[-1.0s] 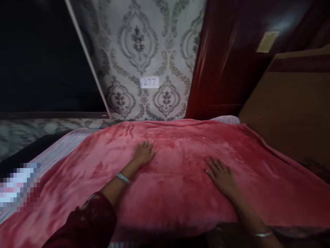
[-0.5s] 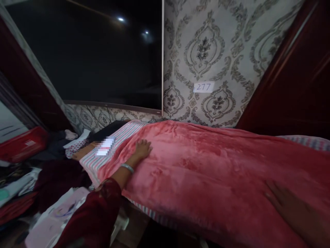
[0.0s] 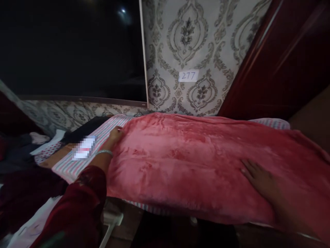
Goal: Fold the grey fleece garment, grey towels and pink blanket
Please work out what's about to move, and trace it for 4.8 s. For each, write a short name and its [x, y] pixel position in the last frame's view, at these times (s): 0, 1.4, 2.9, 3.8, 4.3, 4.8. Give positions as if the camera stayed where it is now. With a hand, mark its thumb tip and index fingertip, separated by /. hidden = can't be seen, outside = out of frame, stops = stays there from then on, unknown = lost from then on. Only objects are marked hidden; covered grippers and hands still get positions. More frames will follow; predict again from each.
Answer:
left hand: [123, 131]/[121, 129] [114, 129]/[118, 128] [105, 136]/[110, 132] [77, 114]/[79, 111] unknown

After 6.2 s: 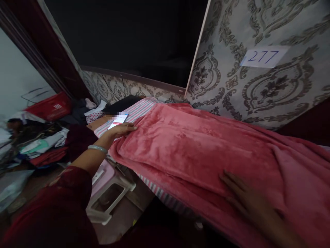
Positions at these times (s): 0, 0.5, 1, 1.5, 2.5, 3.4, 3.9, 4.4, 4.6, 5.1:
pink fleece blanket: [232, 165] [236, 174] [236, 170] [234, 173] [241, 179] [252, 184] [253, 185] [247, 183] [247, 180] [212, 152]
left hand: [140, 129]/[136, 129] [134, 139]/[131, 137] [132, 139]/[125, 142] [144, 90]/[139, 93] [135, 132]/[134, 133] [135, 135]/[131, 135] [128, 128]/[125, 126] [128, 131]/[127, 129] [128, 133]/[127, 131] [125, 137]/[125, 134]
right hand: [229, 195]/[221, 178] [239, 191]/[223, 178] [238, 188]/[226, 177] [302, 144]/[286, 135] [247, 197]/[238, 189] [228, 208]/[229, 195] [243, 205]/[226, 189] [249, 207]/[233, 193] [248, 209]/[233, 198] [168, 116]/[164, 117]

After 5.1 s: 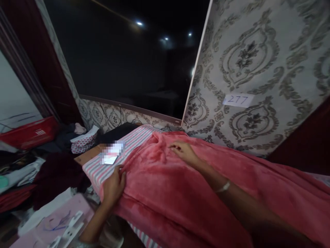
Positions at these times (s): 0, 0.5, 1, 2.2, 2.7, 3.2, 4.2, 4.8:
pink fleece blanket: [222, 189] [181, 174] [174, 172] [180, 177] [215, 194] [219, 195] [242, 196] [243, 193]
left hand: [124, 172]/[123, 167] [122, 174]/[122, 171] [123, 176]/[121, 172] [114, 170]/[112, 168] unknown
right hand: [171, 148]/[167, 148] [161, 137]/[160, 136] [158, 134]/[159, 135] [159, 141]/[155, 134] [275, 223]/[262, 202] outside unknown

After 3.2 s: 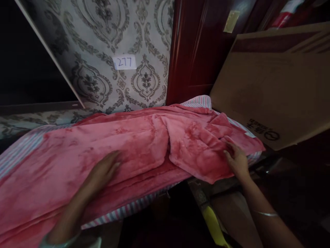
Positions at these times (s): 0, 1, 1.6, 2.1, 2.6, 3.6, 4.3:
pink fleece blanket: [142, 152] [149, 143] [151, 140] [150, 140] [149, 142] [159, 136] [157, 135]
left hand: [122, 160]/[124, 151] [149, 140]/[150, 132] stops
right hand: [222, 150]/[223, 143] [231, 156]/[229, 155] [230, 135]/[226, 138] [244, 126]/[237, 130] [252, 91]/[252, 95] [211, 89]/[211, 89] [217, 132]/[212, 127]

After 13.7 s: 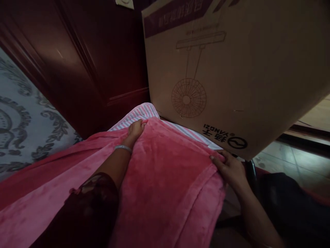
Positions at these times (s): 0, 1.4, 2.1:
pink fleece blanket: [134, 189] [77, 219] [64, 240]
left hand: [144, 124]/[143, 124] outside outside
right hand: [211, 156]/[211, 154] [207, 148]/[204, 148] [197, 150]/[197, 140]

